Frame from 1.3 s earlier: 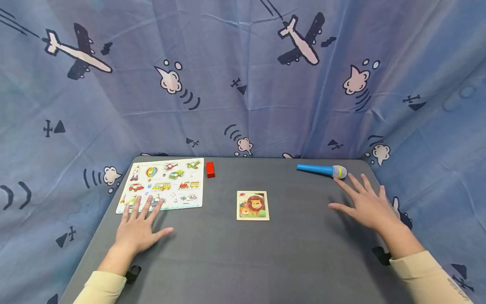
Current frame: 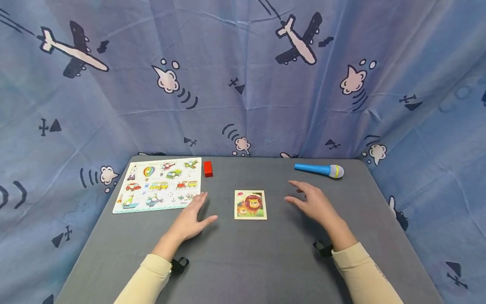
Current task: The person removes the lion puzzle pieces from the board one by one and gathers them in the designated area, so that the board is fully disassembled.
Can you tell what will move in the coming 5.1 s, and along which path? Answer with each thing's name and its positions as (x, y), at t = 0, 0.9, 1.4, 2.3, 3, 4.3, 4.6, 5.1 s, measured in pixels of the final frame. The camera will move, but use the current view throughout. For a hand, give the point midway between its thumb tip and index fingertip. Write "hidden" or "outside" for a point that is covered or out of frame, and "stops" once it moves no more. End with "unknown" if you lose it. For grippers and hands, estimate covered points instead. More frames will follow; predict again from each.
cream jigsaw corner piece with red logo: (241, 195) (241, 195) (241, 195) (240, 193) (241, 192) (276, 189) stops
left hand: (221, 204) (247, 193) stops
right hand: (295, 189) (258, 194) (249, 193) (248, 195) (248, 195) (283, 187) (286, 188) (284, 185)

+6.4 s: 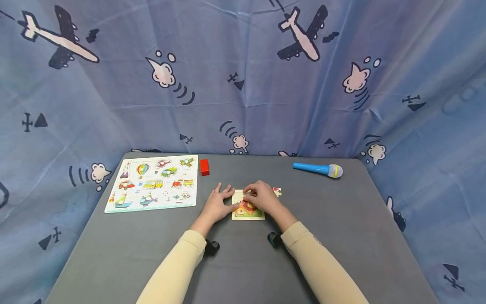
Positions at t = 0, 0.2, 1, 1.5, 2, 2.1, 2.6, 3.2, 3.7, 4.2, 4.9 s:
jigsaw edge piece with sky and mane top: (248, 194) (246, 195) (247, 194) (250, 193) (260, 188) (264, 187) (278, 186) (289, 190) stops
right hand: (251, 196) (250, 198) (251, 196) (256, 191) (271, 185) (273, 185) (289, 183) (299, 187) (298, 183) (283, 181) (259, 196)

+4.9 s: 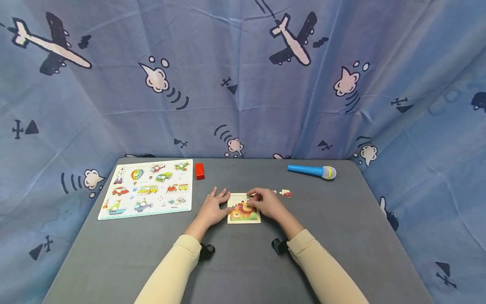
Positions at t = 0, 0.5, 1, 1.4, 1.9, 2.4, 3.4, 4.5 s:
jigsaw corner piece with brown mane: (251, 198) (252, 199) (252, 199) (256, 196) (268, 194) (291, 188) (299, 194) (299, 193)
right hand: (255, 198) (256, 203) (255, 202) (259, 198) (276, 191) (298, 186) (307, 188) (272, 186)

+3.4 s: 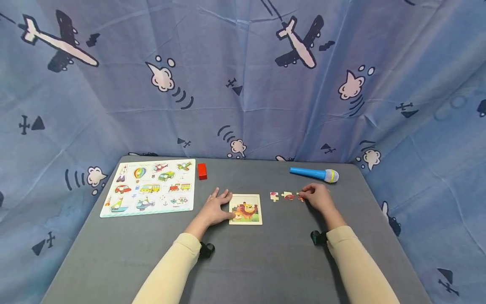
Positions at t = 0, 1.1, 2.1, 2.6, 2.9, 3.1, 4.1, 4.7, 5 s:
jigsaw edge piece with greenery and cub ear: (236, 209) (236, 209) (236, 209) (237, 206) (237, 205) (238, 205) (272, 204) (274, 207) (277, 207)
right hand: (310, 191) (275, 188) (243, 207) (244, 207) (245, 206) (245, 205) (282, 203) (285, 204) (283, 199)

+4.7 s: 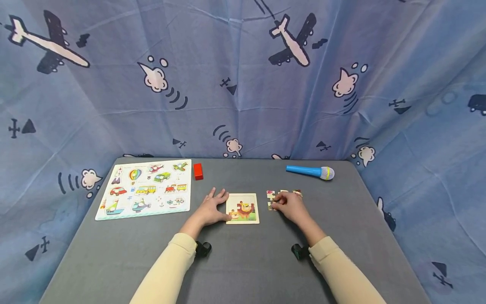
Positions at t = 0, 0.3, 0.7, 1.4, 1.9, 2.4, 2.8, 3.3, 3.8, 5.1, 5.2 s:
orange jigsaw piece with lion face: (244, 208) (244, 208) (244, 208) (244, 208) (245, 205) (246, 200) (267, 198) (284, 203) stops
right hand: (281, 202) (279, 198) (267, 195) (248, 203) (249, 206) (254, 199) (275, 194) (293, 199) (295, 202) (264, 201) (261, 202)

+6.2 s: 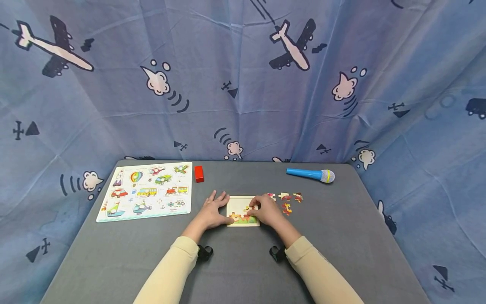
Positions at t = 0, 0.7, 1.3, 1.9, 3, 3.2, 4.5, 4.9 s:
jigsaw edge piece with mane and greenery: (252, 209) (252, 205) (274, 203) (297, 205) stops
right hand: (256, 210) (257, 206) (281, 200) (305, 202) (305, 203) (298, 199) (242, 213) (242, 217)

